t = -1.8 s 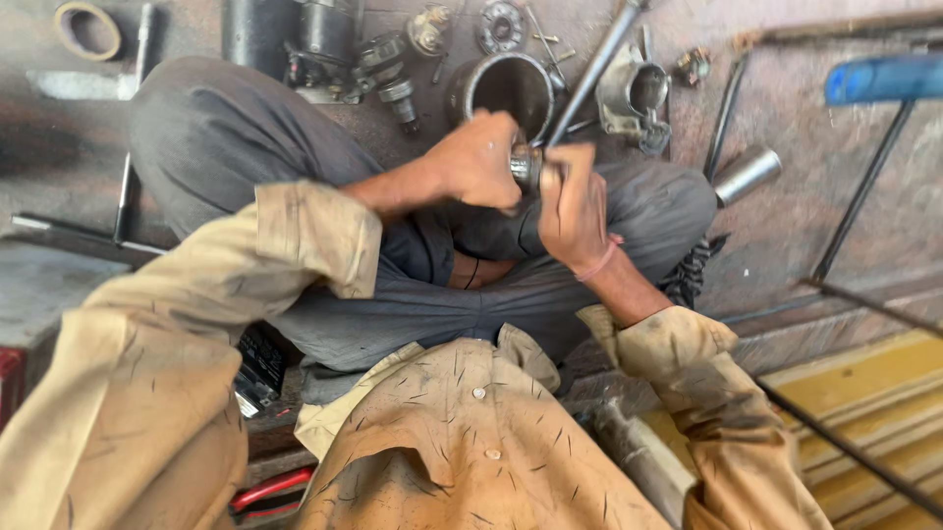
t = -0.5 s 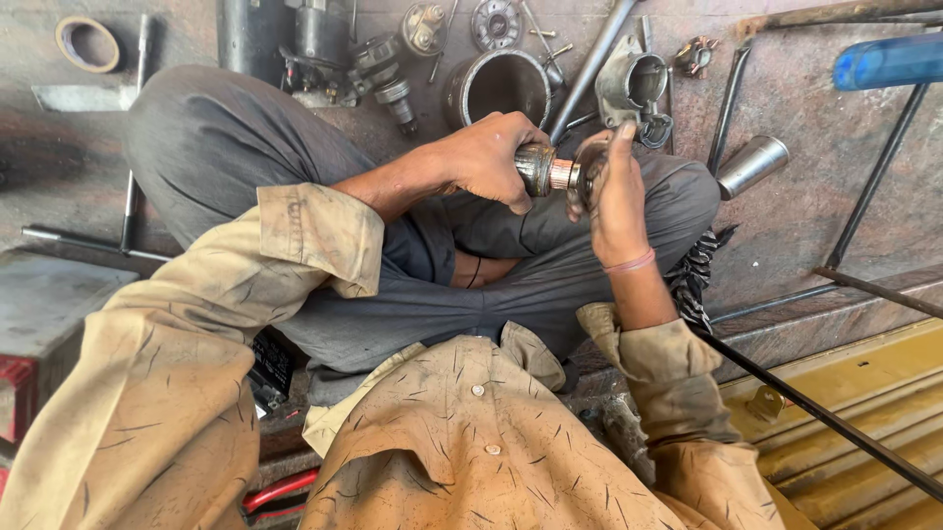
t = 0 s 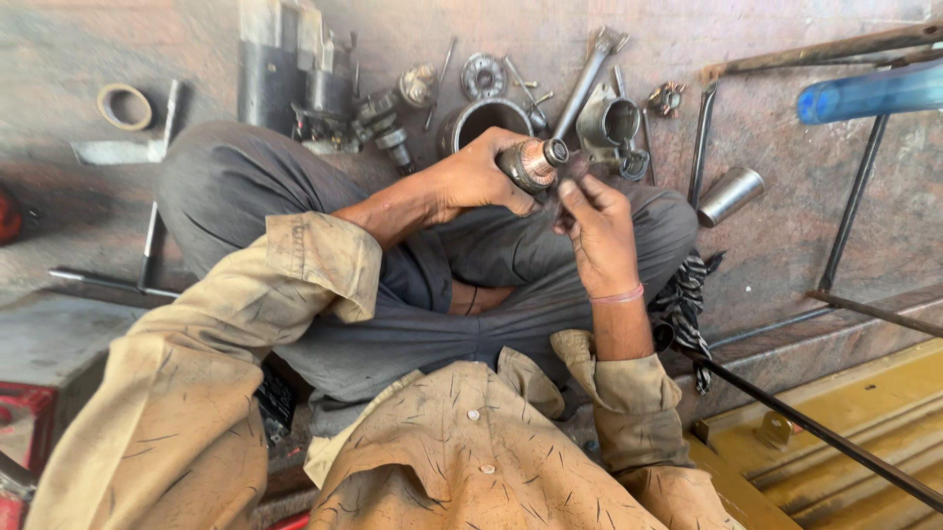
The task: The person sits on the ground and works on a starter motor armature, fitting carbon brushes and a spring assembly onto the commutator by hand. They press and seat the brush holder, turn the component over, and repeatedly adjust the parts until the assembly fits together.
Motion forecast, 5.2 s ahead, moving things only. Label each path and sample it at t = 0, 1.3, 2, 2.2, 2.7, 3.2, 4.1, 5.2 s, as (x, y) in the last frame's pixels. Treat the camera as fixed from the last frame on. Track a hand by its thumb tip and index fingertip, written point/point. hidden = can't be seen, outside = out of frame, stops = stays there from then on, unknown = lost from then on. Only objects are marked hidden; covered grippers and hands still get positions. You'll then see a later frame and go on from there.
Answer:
starter motor armature with copper commutator: (528, 165) (491, 130) (491, 162) (485, 179) (498, 163) (509, 137) (529, 169) (522, 207)
brown sandpaper strip: (572, 174) (542, 133) (544, 194) (539, 208) (554, 208) (530, 207) (537, 244) (520, 276)
left hand: (529, 213)/(553, 179) (495, 189)/(525, 146) (497, 219)/(539, 161) (475, 244)/(530, 185) (529, 216)/(542, 163) (543, 181)/(542, 145) (551, 208)/(551, 187) (544, 240)/(540, 226)
right hand: (566, 187)/(555, 179) (548, 142)/(546, 139) (574, 168)/(550, 150) (566, 181)/(545, 175) (584, 203)/(572, 200) (565, 203)/(576, 170) (553, 223)/(568, 224) (532, 261)/(550, 265)

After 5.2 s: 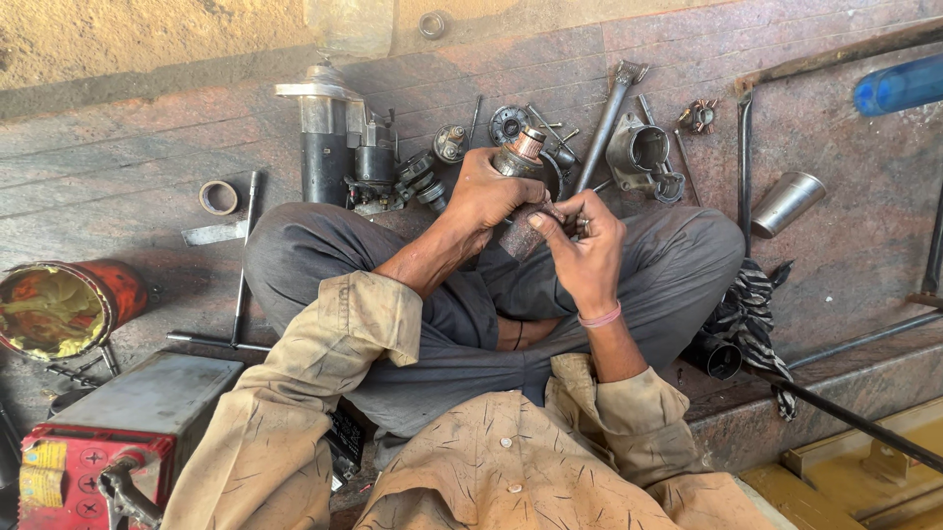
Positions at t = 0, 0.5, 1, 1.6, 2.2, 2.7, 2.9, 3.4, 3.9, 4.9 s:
brown sandpaper strip: (525, 233) (532, 230) (539, 236) (533, 216) (547, 221) (525, 221) (529, 214) (578, 203) (543, 199) (530, 197)
small brown sandpaper scrap: hidden hidden hidden hidden hidden hidden hidden hidden (569, 194) (552, 213)
left hand: (544, 193)/(538, 180) (546, 192)/(541, 181) (548, 205)/(547, 191) (532, 187)/(529, 176) (536, 205)/(539, 187) (532, 193)/(537, 182) (536, 200)/(538, 184) (540, 172)/(537, 160) (549, 191)/(542, 171) (542, 179)/(540, 159)
right hand: (534, 216)/(554, 218) (547, 218)/(555, 214) (549, 221)/(562, 219) (532, 219)/(544, 203) (545, 220)/(551, 209) (533, 220)/(545, 214) (541, 225)/(546, 222) (575, 209)/(588, 203) (568, 202)/(559, 188) (524, 215)/(551, 219)

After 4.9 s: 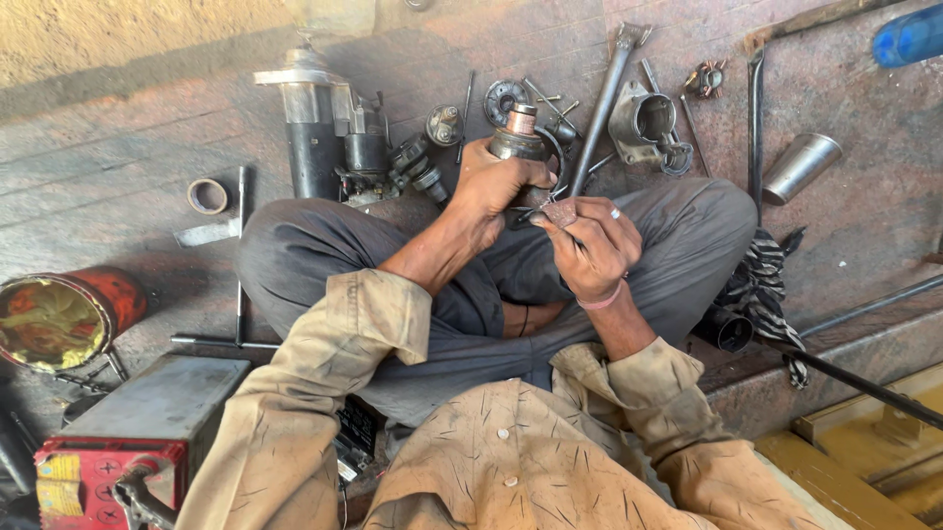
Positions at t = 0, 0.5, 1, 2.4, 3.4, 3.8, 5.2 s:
starter motor armature with copper commutator: (516, 144) (493, 118) (535, 147) (556, 231) (558, 240) (550, 247) (555, 238)
brown sandpaper strip: (536, 194) (528, 160) (567, 194) (593, 251) (579, 252) (574, 252) hidden
small brown sandpaper scrap: (560, 213) (514, 334) hidden hidden hidden hidden hidden
left hand: (548, 175)/(545, 154) (536, 145)/(533, 131) (582, 183)/(570, 153) (563, 270)/(566, 214) (544, 250)/(558, 217) (546, 270)/(549, 246) (548, 249)/(558, 216)
right hand: (531, 216)/(559, 220) (536, 323)/(534, 306) (750, 257)/(759, 244) (611, 253)/(585, 244) (592, 223)/(584, 221) (570, 254)/(578, 241) (581, 231)/(582, 231)

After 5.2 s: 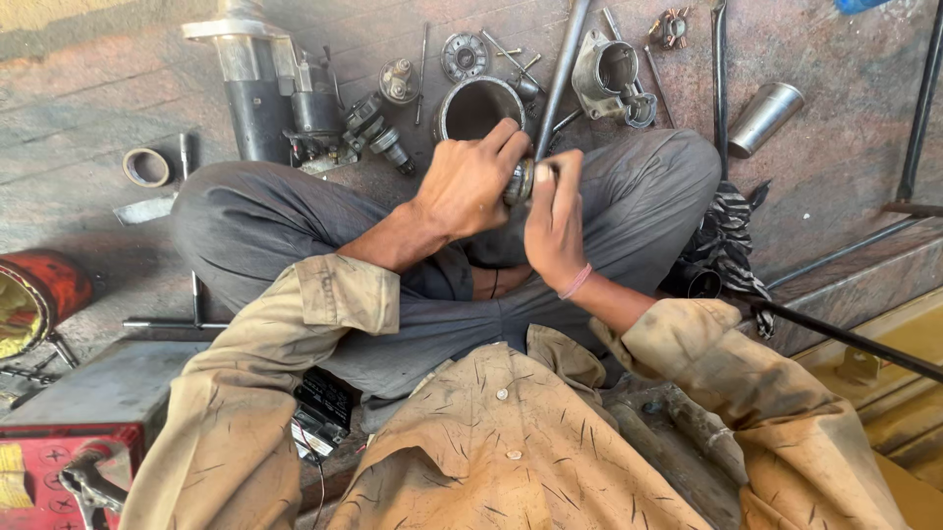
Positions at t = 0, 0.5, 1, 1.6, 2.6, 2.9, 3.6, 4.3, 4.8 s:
starter motor armature with copper commutator: (516, 180) (508, 171) (506, 171) (487, 141) (490, 159) (478, 146) (473, 158) (477, 162) (471, 139)
brown sandpaper strip: hidden (537, 169) (533, 169) (514, 145) (518, 160) hidden hidden hidden hidden
left hand: (509, 191)/(516, 154) (512, 183)/(509, 145) (503, 191)/(506, 159) (500, 158)/(493, 126) (496, 201)/(501, 156) (478, 159)/(472, 117) (487, 203)/(503, 167) (475, 217)/(495, 176) (466, 150)/(461, 114)
right hand: (542, 171)/(544, 172) (533, 178)/(540, 155) (527, 172)/(531, 157) (513, 156)/(516, 127) (510, 166)/(521, 142) (502, 121)/(496, 139) (492, 171)/(497, 144) (495, 177)/(506, 153) (495, 128)/(503, 119)

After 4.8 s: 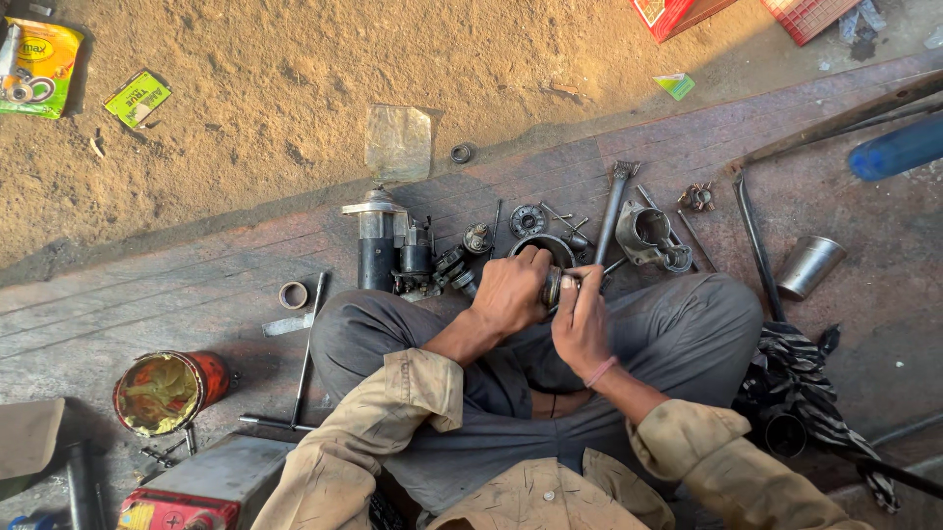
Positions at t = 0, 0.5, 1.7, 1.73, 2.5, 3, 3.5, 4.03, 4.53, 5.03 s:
starter motor armature with copper commutator: (548, 287) (551, 309) (551, 286) (550, 285) (553, 292) (556, 295) (554, 294) (561, 305) stops
brown sandpaper strip: hidden hidden hidden hidden (576, 289) (575, 296) (572, 295) (580, 308) stops
left hand: (543, 295)/(541, 269) (550, 351)/(567, 322) (557, 298)/(556, 272) (552, 295)/(552, 269) (539, 296)/(547, 276) (545, 297)/(549, 279) (546, 310)/(555, 290) (554, 331)/(559, 312) (551, 312)/(553, 301) (561, 324)/(565, 302)
right hand: (567, 280)/(574, 273) (571, 331)/(570, 306) (566, 282)/(575, 268) (565, 281)/(573, 269) (566, 287)/(573, 280) (570, 297)/(574, 286) (570, 303)/(573, 283) (573, 311)/(580, 294) (582, 297)/(588, 290) (578, 306)/(580, 287)

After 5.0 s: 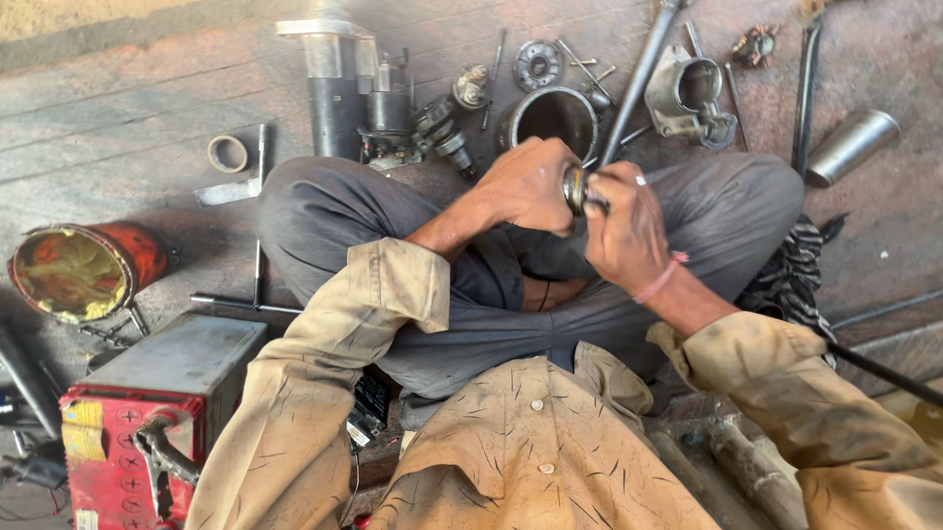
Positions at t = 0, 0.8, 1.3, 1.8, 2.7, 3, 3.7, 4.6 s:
starter motor armature with copper commutator: (573, 188) (608, 131) (600, 110) (603, 106) (602, 101) (599, 146) (600, 93) (533, 103)
left hand: (561, 216)/(569, 189) (601, 173)/(603, 120) (612, 157)/(618, 108) (598, 168)/(633, 114) (592, 115)/(593, 81) (586, 205)/(605, 182) (609, 145)/(628, 56) outside/(516, 12)
right hand: (589, 199)/(598, 175) (621, 126)/(613, 125) (588, 121)/(577, 127) (596, 86)/(584, 98) (624, 67)/(625, 79) (616, 144)/(620, 122) (631, 130)/(636, 141) (558, 84)/(539, 102)

